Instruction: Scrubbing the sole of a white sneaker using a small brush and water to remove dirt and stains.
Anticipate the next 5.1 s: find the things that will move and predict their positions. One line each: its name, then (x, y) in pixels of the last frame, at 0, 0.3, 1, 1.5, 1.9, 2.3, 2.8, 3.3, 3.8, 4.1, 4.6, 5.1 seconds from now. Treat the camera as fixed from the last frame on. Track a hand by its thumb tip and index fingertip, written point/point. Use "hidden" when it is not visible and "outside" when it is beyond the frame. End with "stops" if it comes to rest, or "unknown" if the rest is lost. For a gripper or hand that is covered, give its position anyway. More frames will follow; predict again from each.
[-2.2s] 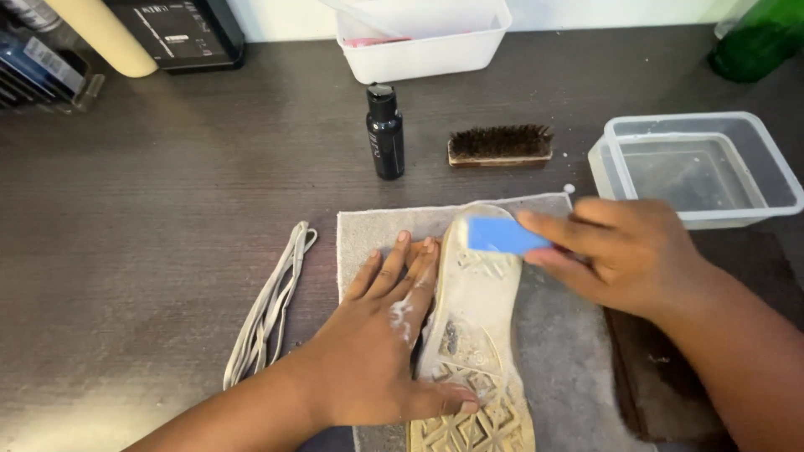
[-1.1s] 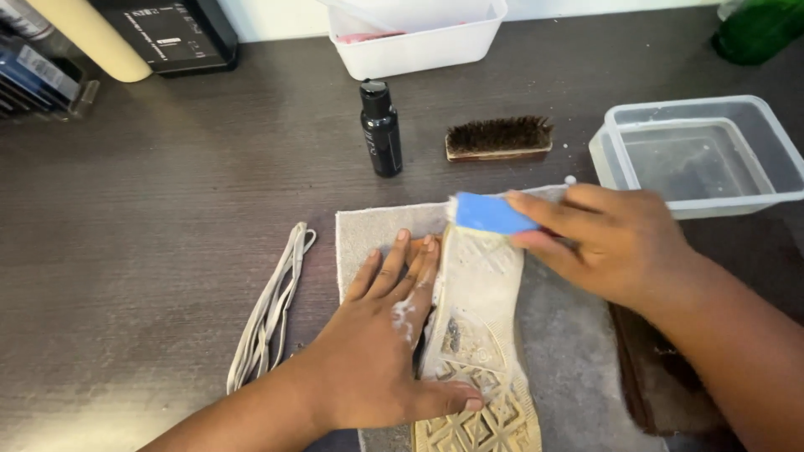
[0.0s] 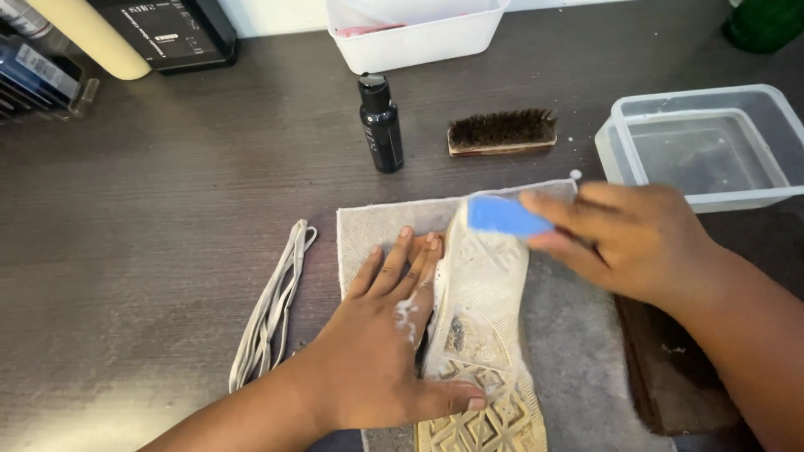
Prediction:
small blue scrub brush: (507, 217) (511, 231) (501, 242) (511, 193) (505, 188) (500, 197) (482, 253) (514, 233) (491, 204) (516, 215) (472, 256) (500, 280)
right hand: (537, 252)/(526, 208) (539, 257)/(528, 217) (531, 264)/(516, 222) (537, 227)/(527, 179) (533, 223)/(527, 176) (528, 226)/(525, 182) (524, 269)/(506, 225) (546, 256)/(535, 217) (530, 238)/(517, 189) (549, 247)/(533, 200) (514, 278)/(499, 234) (537, 294)/(509, 249)

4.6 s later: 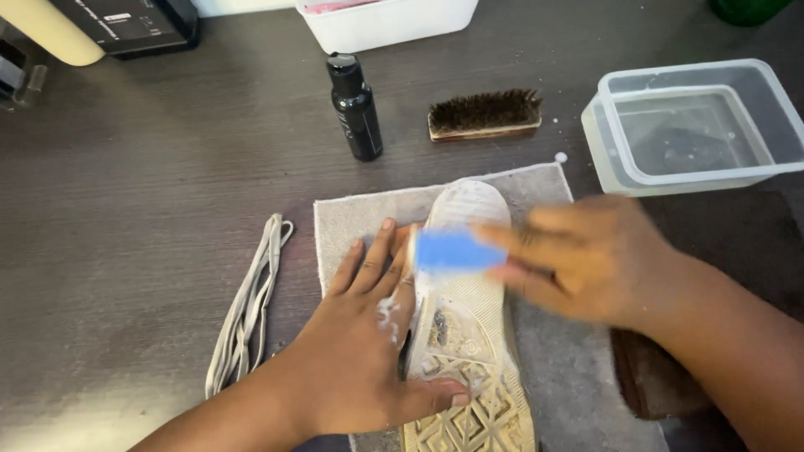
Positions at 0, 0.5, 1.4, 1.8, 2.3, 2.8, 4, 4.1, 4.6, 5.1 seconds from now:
small blue scrub brush: (456, 250) (485, 274) (509, 190) (503, 198) (469, 269) (511, 244) (498, 298) (496, 298) (498, 336) (507, 270)
right hand: (500, 271)/(484, 226) (524, 287)/(495, 241) (541, 224)/(524, 176) (542, 234)/(524, 185) (521, 283)/(493, 231) (554, 268)/(520, 222) (540, 294)/(503, 262) (517, 283)/(505, 259) (465, 246)/(496, 258) (479, 209)/(504, 222)

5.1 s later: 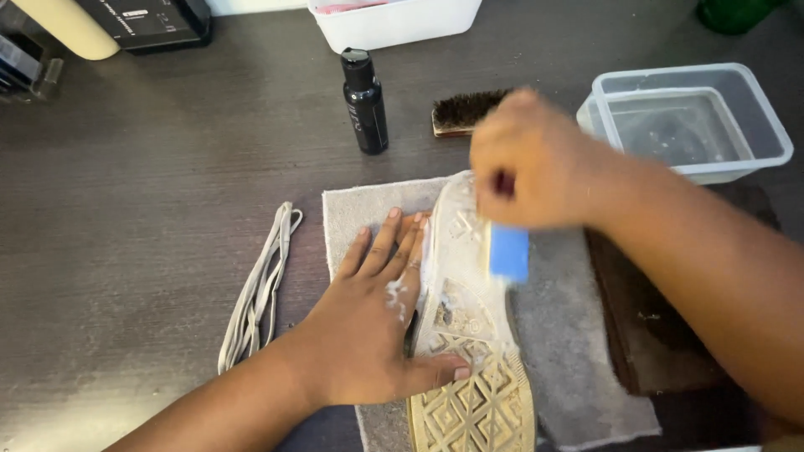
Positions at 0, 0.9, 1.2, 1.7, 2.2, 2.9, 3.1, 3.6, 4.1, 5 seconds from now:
small blue scrub brush: (509, 251) (498, 338) (495, 337) (508, 254) (503, 319) (512, 355) (507, 248) (506, 336) (512, 208) (494, 300)
right hand: (482, 194)/(506, 205) (462, 258)/(482, 266) (471, 247)/(492, 255) (484, 203)/(505, 209) (475, 230)/(499, 241) (479, 258)/(499, 269) (489, 195)/(507, 206) (480, 241)/(500, 250) (494, 160)/(509, 171) (473, 209)/(491, 218)

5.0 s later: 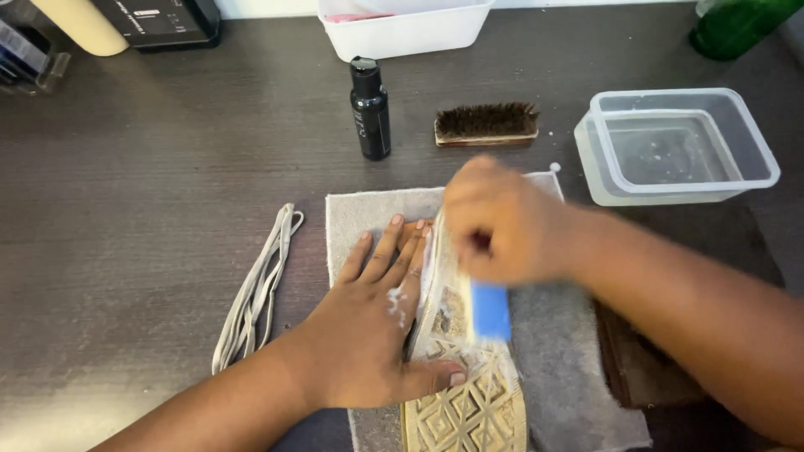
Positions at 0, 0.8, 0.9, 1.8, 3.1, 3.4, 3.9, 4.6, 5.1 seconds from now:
small blue scrub brush: (490, 309) (481, 215) (461, 268) (460, 207) (467, 283) (456, 320) (492, 197) (483, 219) (459, 278)
right hand: (473, 218)/(490, 227) (466, 173)/(479, 182) (451, 199)/(464, 210) (443, 164)/(461, 171) (460, 213)/(470, 221) (462, 224)/(473, 243) (492, 159)/(501, 172) (482, 179)/(489, 189) (473, 199)/(480, 213)

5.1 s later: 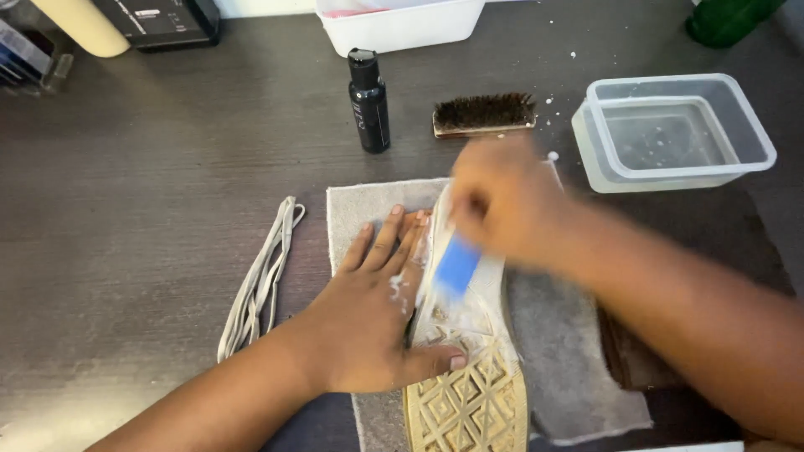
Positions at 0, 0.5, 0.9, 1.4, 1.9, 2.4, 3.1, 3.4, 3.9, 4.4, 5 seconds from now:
small blue scrub brush: (457, 266) (489, 182) (465, 213) (468, 231) (460, 193) (449, 296) (427, 272) (424, 265) (445, 201) (431, 236) (425, 192)
left hand: (465, 361)/(430, 222) (463, 361)/(423, 222) (462, 360)/(426, 218) (463, 361)/(427, 218) (460, 361)/(432, 219) (463, 363)/(438, 224) (464, 364)/(432, 226) (466, 361)/(443, 235) (461, 361)/(416, 291) (463, 363)/(429, 241) (442, 240)/(465, 234)
right hand: (468, 188)/(476, 201) (514, 186)/(506, 177) (492, 234)/(468, 180) (494, 246)/(471, 199) (485, 228)/(467, 179) (474, 295)/(447, 252) (455, 275)/(433, 226) (451, 264)/(428, 221) (468, 234)/(446, 189) (455, 248)/(445, 201) (478, 261)/(471, 183)

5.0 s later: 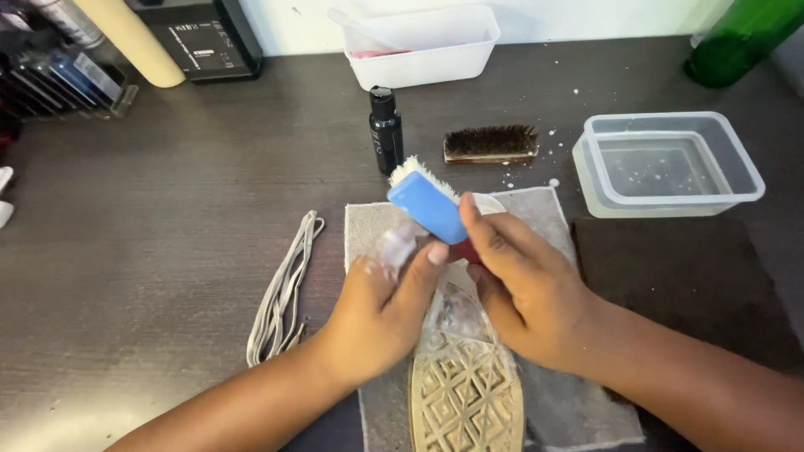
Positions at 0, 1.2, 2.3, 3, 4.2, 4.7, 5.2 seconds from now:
small blue scrub brush: (431, 210) (464, 265) (459, 249) (490, 302) (481, 294) (472, 247) (454, 236)
left hand: (443, 249)/(464, 246) (448, 232)/(428, 232) (446, 235)/(424, 231) (446, 268)/(427, 282) (450, 255)/(425, 269) (452, 234)/(429, 239) (429, 228)/(409, 244)
right hand: (477, 273)/(470, 202) (485, 353)/(499, 344) (483, 356)/(499, 346) (491, 364)/(505, 349) stops

